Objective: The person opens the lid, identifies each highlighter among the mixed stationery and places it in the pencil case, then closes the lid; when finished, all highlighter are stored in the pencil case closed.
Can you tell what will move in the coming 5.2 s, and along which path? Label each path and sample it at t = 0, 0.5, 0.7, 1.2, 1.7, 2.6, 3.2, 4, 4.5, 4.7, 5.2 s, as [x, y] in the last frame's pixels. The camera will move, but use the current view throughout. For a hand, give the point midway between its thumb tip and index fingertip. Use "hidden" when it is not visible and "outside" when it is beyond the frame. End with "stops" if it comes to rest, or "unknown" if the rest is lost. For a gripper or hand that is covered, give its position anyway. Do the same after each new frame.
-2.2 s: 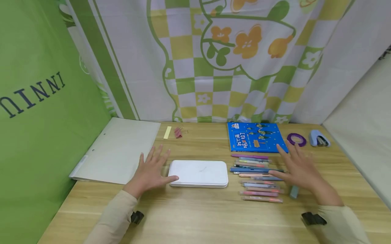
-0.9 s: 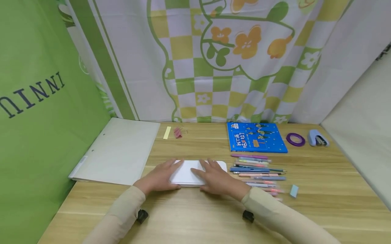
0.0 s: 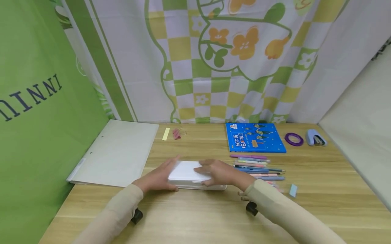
white pencil case: [197, 174] [197, 173] [197, 170] [197, 167] stops
lavender-grey highlighter: [252, 160] [252, 160] [252, 160] [252, 160] [252, 160] [252, 158] [252, 157] [204, 168] [198, 173] stops
right hand: [201, 176] [218, 164] [220, 149] [224, 141] [246, 148] [258, 158] [256, 157] [211, 167] [204, 172] [204, 172] [218, 166]

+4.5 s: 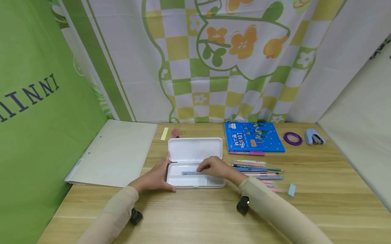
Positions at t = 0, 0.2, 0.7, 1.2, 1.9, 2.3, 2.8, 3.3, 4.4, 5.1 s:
yellow highlighter: [249, 161] [249, 161] [249, 161] [249, 161] [249, 161] [249, 159] [229, 160] [198, 167] [196, 171] [196, 171]
right hand: [202, 171] [203, 172] [217, 166] [252, 157] [259, 160] [260, 158] [240, 158] [211, 164] [216, 162] [251, 161]

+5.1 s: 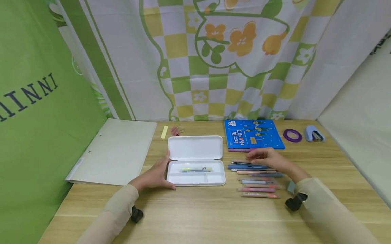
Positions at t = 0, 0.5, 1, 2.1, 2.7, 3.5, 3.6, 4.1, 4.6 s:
beige and coral highlighter: [246, 161] [247, 161] [247, 161] [202, 163] [197, 165] stops
right hand: [251, 158] [255, 158] [254, 158] [213, 161] [205, 163] [230, 152] [235, 152] [258, 167] [259, 169]

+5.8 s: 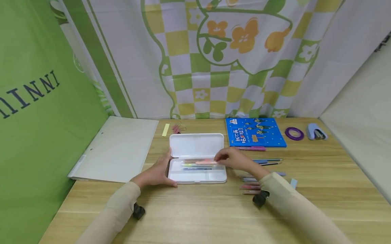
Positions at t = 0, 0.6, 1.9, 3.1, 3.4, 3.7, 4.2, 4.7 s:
peach highlighter: [210, 162] [196, 165] [198, 167] stops
slate blue highlighter: [280, 174] [280, 174] [280, 174] [261, 169] [245, 164] [219, 165] [191, 174] [189, 178]
right hand: [219, 161] [203, 164] [251, 168] [265, 167] [251, 163] [226, 164] [196, 173] [191, 175]

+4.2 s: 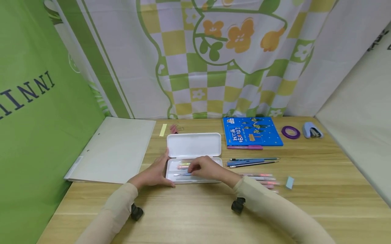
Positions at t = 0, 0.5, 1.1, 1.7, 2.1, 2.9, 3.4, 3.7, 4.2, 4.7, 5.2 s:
clear coral highlighter: [257, 175] [257, 175] [257, 175] [257, 175] [257, 175] [247, 169] [206, 171] [191, 173] [187, 173] stops
right hand: [193, 173] [189, 175] [207, 169] [253, 168] [260, 172] [254, 168] [215, 169] [200, 171] [193, 171] [202, 167] [228, 161]

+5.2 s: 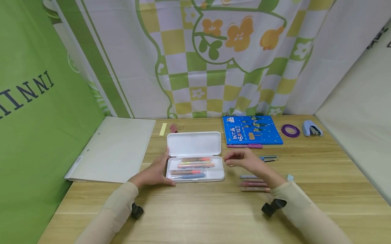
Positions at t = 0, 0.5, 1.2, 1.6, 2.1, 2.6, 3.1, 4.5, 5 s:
pale blue highlighter: [250, 177] [250, 177] [254, 175] [238, 167] [192, 174] [187, 175] stops
right hand: [228, 160] [258, 170] [259, 172] [244, 164] [202, 171] [193, 171] [193, 171] [257, 176] [257, 176]

